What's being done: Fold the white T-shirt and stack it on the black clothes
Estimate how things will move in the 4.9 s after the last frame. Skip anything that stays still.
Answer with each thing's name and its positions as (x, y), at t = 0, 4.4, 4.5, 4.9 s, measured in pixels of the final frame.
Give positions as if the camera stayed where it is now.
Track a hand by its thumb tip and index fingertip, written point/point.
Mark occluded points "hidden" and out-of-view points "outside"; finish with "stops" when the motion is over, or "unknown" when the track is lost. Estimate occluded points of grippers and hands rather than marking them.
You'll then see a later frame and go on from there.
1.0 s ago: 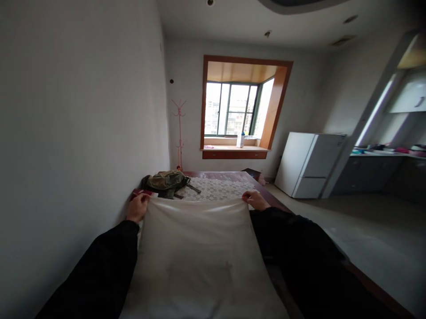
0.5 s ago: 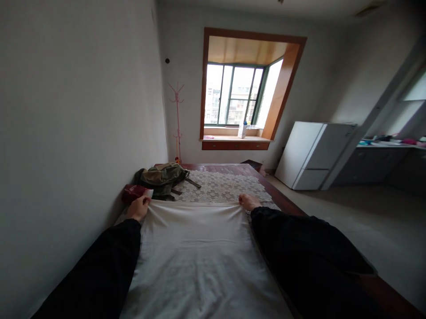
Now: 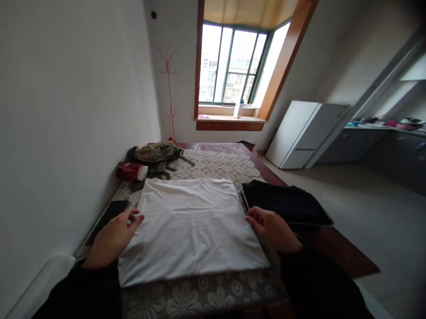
white T-shirt: (192, 226) (195, 290) outside (192, 260)
right hand: (246, 217)/(248, 219) outside outside (258, 220)/(251, 216)

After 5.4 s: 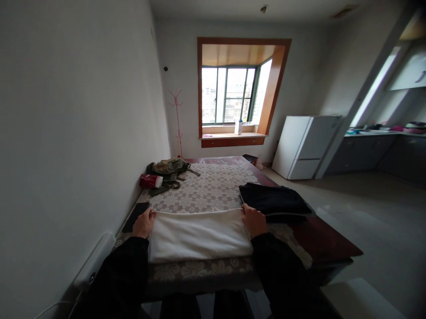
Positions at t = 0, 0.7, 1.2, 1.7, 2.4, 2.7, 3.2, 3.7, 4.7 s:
left hand: (154, 213)/(154, 214) (182, 233)/(183, 222) (191, 248)/(189, 230) (194, 232)/(194, 219) (180, 231)/(177, 219) (183, 230)/(179, 218) unknown
right hand: (243, 210)/(241, 211) (224, 226)/(220, 215) (223, 233)/(223, 220) (211, 228)/(212, 215) (226, 228)/(225, 215) (224, 225)/(226, 214) (221, 225)/(225, 214) stops

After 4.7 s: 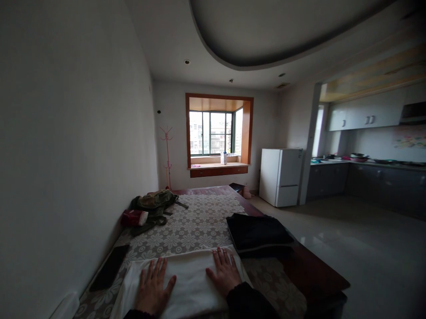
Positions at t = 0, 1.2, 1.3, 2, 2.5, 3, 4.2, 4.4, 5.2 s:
left hand: (174, 278)/(165, 262) (179, 280)/(165, 262) (178, 279)/(165, 262) (176, 278)/(162, 262) (173, 275)/(160, 261) (173, 276)/(159, 260) (174, 276)/(159, 261) (173, 276)/(158, 261) (187, 277)/(188, 258)
right hand: (207, 269)/(214, 252) (206, 268)/(213, 251) (206, 268)/(213, 252) (206, 268)/(213, 252) (207, 268)/(216, 252) (207, 268)/(216, 252) (207, 268)/(216, 251) (207, 269)/(216, 251) (190, 272)/(189, 257)

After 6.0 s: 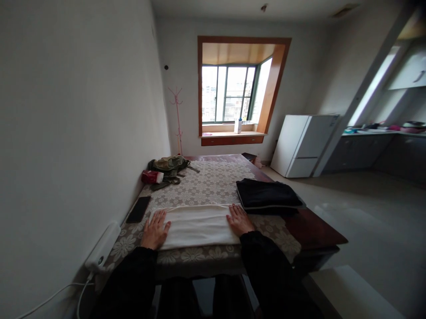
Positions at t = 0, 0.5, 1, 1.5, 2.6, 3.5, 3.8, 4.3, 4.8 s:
white T-shirt: (198, 226) (198, 226) (198, 226) (194, 226) (192, 228) (211, 225) (215, 229) stops
left hand: (168, 223)/(165, 213) (155, 243)/(149, 230) (138, 253)/(138, 241) (151, 242)/(153, 232) (143, 256)/(146, 241) (212, 262)/(218, 278) (218, 270)/(217, 293) (214, 268)/(212, 291) (208, 225)/(204, 212)
right hand: (229, 216)/(230, 207) (228, 218)/(229, 207) (227, 218)/(230, 207) (226, 218)/(229, 207) (133, 238)/(143, 223) (217, 205)/(213, 199) (231, 223)/(228, 213) (237, 222)/(233, 208) (224, 225)/(222, 212)

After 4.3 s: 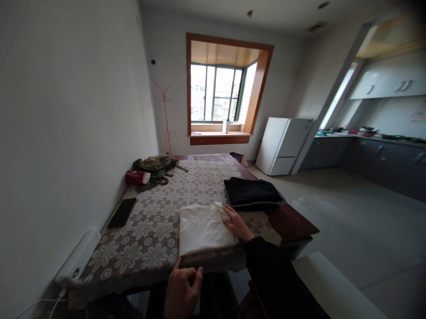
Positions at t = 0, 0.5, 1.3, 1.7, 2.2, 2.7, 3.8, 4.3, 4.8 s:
white T-shirt: (205, 228) (204, 228) (204, 228) (203, 227) (217, 212) (248, 186) (243, 187) (254, 184) (254, 184)
left hand: (202, 268)/(200, 292) (196, 225)/(192, 212) (185, 225)/(182, 217) (187, 215)/(186, 212) (196, 207)/(196, 195) (235, 186)/(228, 177) (239, 196)/(231, 183) (235, 192)/(227, 186) unknown
right hand: (225, 220)/(221, 206) (212, 224)/(210, 211) (224, 224)/(226, 220) (225, 230)/(222, 211) (238, 211)/(231, 196) (263, 185)/(257, 175) (248, 180)/(249, 178) (228, 177)/(227, 173) (227, 180)/(226, 177)

